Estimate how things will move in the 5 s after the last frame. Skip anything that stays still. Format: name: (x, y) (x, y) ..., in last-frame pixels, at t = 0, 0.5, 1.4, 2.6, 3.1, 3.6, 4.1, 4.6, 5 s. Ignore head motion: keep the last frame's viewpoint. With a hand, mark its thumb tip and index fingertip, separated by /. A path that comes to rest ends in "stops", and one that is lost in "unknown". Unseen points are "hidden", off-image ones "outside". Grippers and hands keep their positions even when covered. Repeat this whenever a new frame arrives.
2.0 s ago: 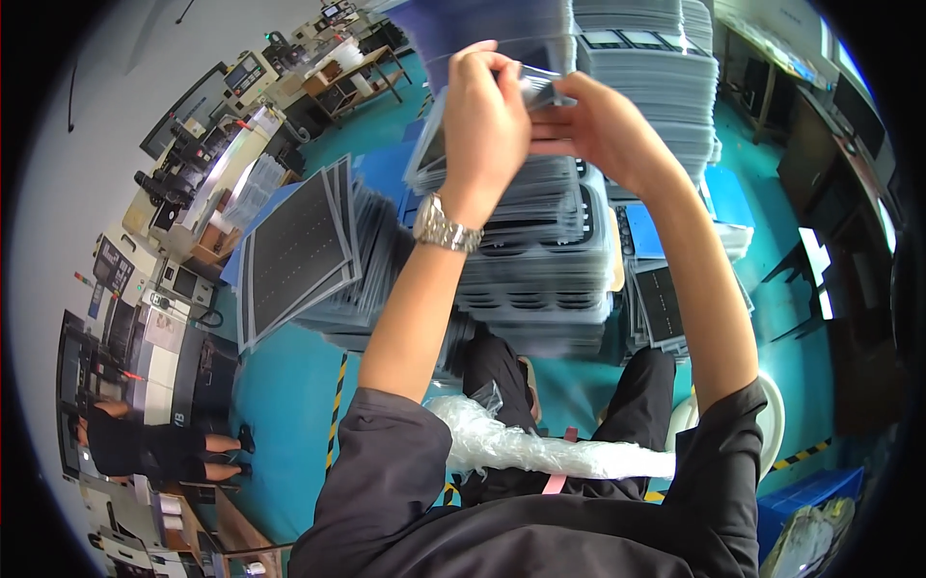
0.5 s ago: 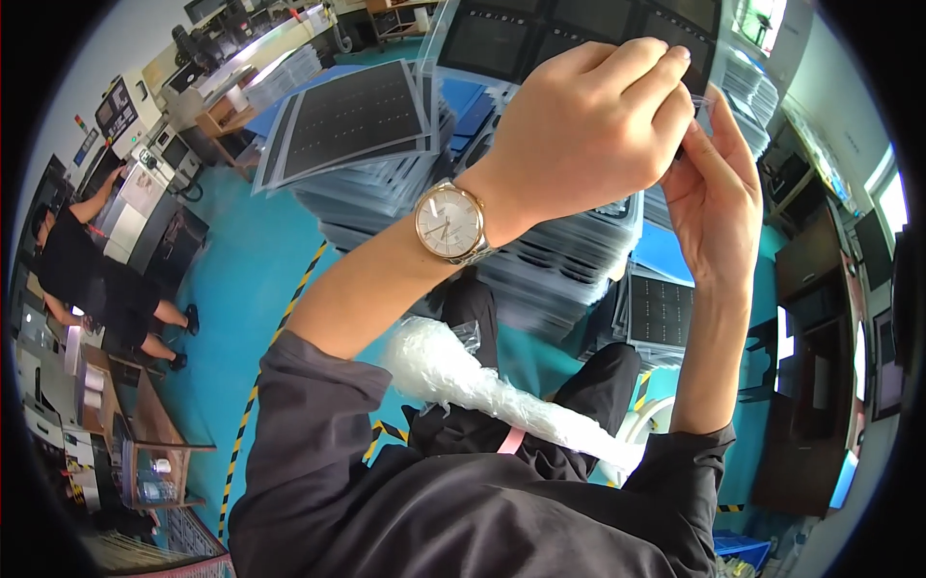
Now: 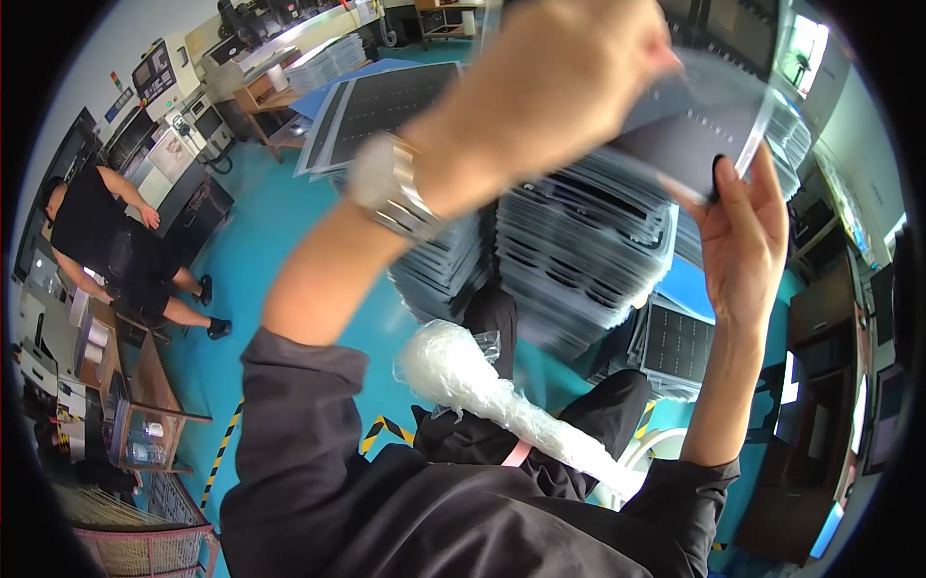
black printed sheet with clear border: (673, 79) (637, 91) (463, 81) (401, 112) (437, 141) stops
clear protective film: (673, 94) (621, 91) (431, 80) (383, 179) (454, 275) (434, 350) (444, 349) (451, 367) hidden
long bundle of crumpled plastic film: (499, 405) (499, 405) (499, 405) (499, 405) (499, 405) (483, 411) (488, 413) (492, 423) (483, 408)
left hand: (673, 89)/(646, 56) (45, 197)/(52, 180) (433, 62)/(436, 37) (277, 302)/(313, 277) (405, 338)/(429, 328) (432, 411)/(438, 393) (459, 404)/(446, 339) (461, 398)/(441, 359) (399, 366)/(400, 344)
right hand: (731, 163)/(717, 116) (697, 203)/(694, 172) (562, 168)/(547, 145) (460, 122)/(475, 113) (463, 347)/(445, 304) (450, 370)/(447, 347) (438, 371)/(446, 331) (466, 355)/(466, 354) (461, 357)/(457, 334)

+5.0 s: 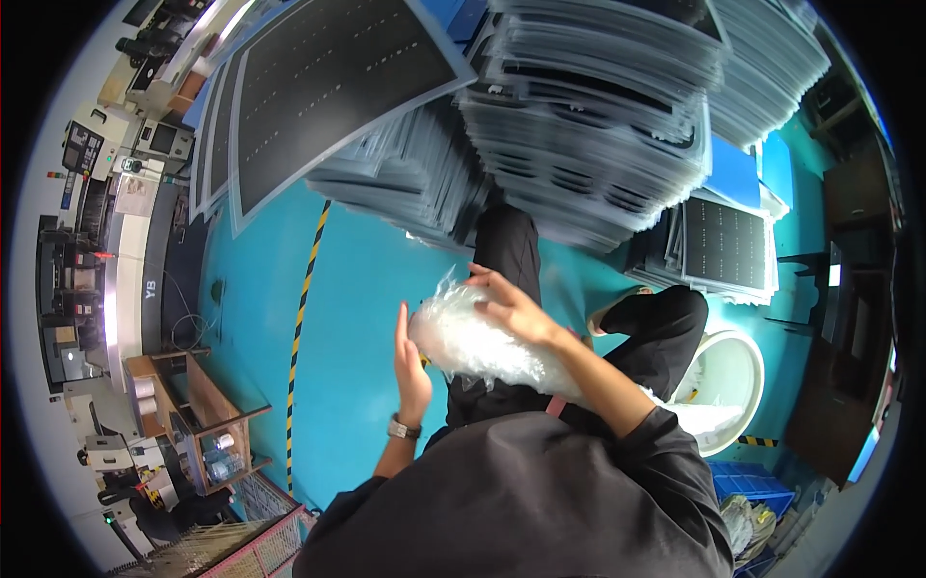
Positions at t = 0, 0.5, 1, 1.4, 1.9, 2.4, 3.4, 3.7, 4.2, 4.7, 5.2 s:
clear protective film: hidden hidden hidden hidden hidden hidden hidden hidden hidden (693, 71) outside
long bundle of crumpled plastic film: (514, 358) (519, 364) (534, 362) stops
left hand: (409, 342)/(407, 311) (378, 266)/(340, 240) (297, 115)/(294, 82) (407, 18)/outside (710, 43)/(714, 26) (709, 39)/(714, 29) (707, 45)/(697, 31) (709, 45)/(693, 36) (742, 68)/(735, 56) (714, 98)/outside unknown
right hand: (476, 309)/(466, 281) (475, 312)/(458, 279) (577, 274)/(567, 254) (615, 279)/(598, 271) (629, 294)/(610, 285) (624, 279)/(603, 273) (612, 284)/(592, 280) (630, 244)/(609, 237) (761, 74)/(720, 51) (718, 105)/(689, 67) (713, 60)/(652, 13)

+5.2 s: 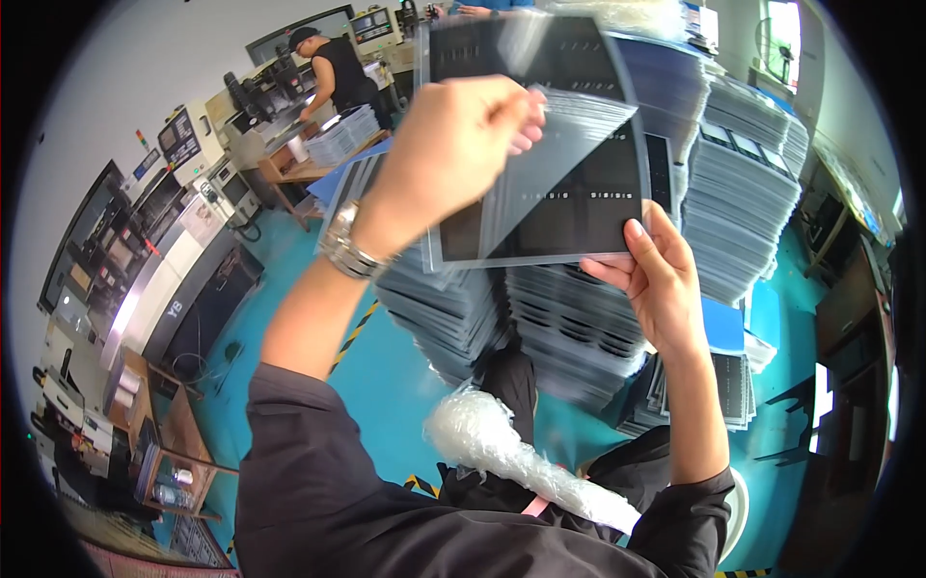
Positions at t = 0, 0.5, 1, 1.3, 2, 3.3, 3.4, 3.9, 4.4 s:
black printed sheet with clear border: (535, 144) (546, 209) (421, 189) (422, 199) stops
clear protective film: (550, 152) (172, 137) (220, 286) (374, 361) (458, 422) hidden hidden hidden hidden
left hand: (532, 96)/(534, 116) (109, 142)/(110, 136) (196, 201)/(233, 216) (353, 354)/(375, 363) (413, 438)/(426, 449) (633, 256)/(633, 229) (667, 199)/(664, 177) (668, 211)/(676, 194) (667, 207)/(674, 193)
right hand: (633, 220)/(611, 202) (658, 291)/(639, 266) (481, 182)/(493, 175) (405, 414)/(370, 290) (482, 421)/(468, 398) (625, 304)/(619, 320) (649, 287)/(642, 303) (660, 280)/(649, 297) (665, 279)/(653, 294)

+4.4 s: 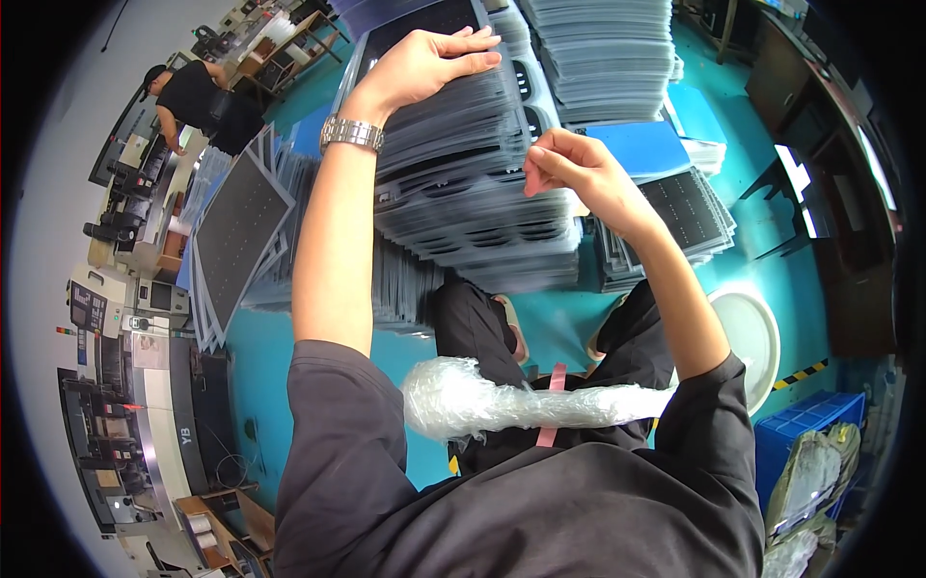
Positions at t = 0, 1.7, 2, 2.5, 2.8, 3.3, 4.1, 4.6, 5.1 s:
black printed sheet with clear border: (420, 36) (411, 76) (394, 54) (389, 82) (314, 74) outside (279, 239) stops
clear protective film: hidden (457, 95) (441, 122) (447, 102) (238, 132) (40, 359) (245, 478) (376, 375) (419, 379)
left hand: (492, 65)/(498, 44) (430, 78)/(414, 85) (410, 107)/(399, 84) (447, 137)/(431, 124) (171, 137)/(148, 139) (54, 399)/(59, 401) (221, 488)/(223, 484) (361, 403)/(339, 405) (396, 422)/(398, 424)
right hand: (533, 148)/(529, 173) (475, 96)/(458, 106) (468, 127)/(455, 111) (464, 123)/(455, 99) (517, 94)/(476, 76) (670, 112)/(647, 82) (316, 459)/(229, 375) (401, 338)/(389, 337) (434, 373)/(432, 360)

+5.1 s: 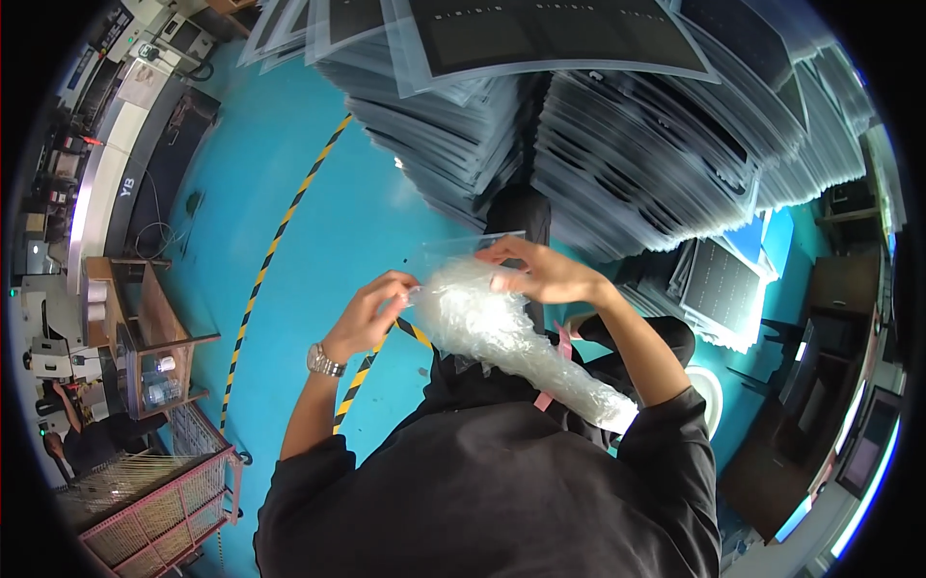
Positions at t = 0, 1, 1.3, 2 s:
left hand: (406, 294)/(405, 296) (528, 255)/(536, 190) (594, 37)/outside outside
right hand: (495, 270)/(489, 251) (482, 279)/(481, 253) (565, 264)/(560, 246) (803, 224)/(784, 206)

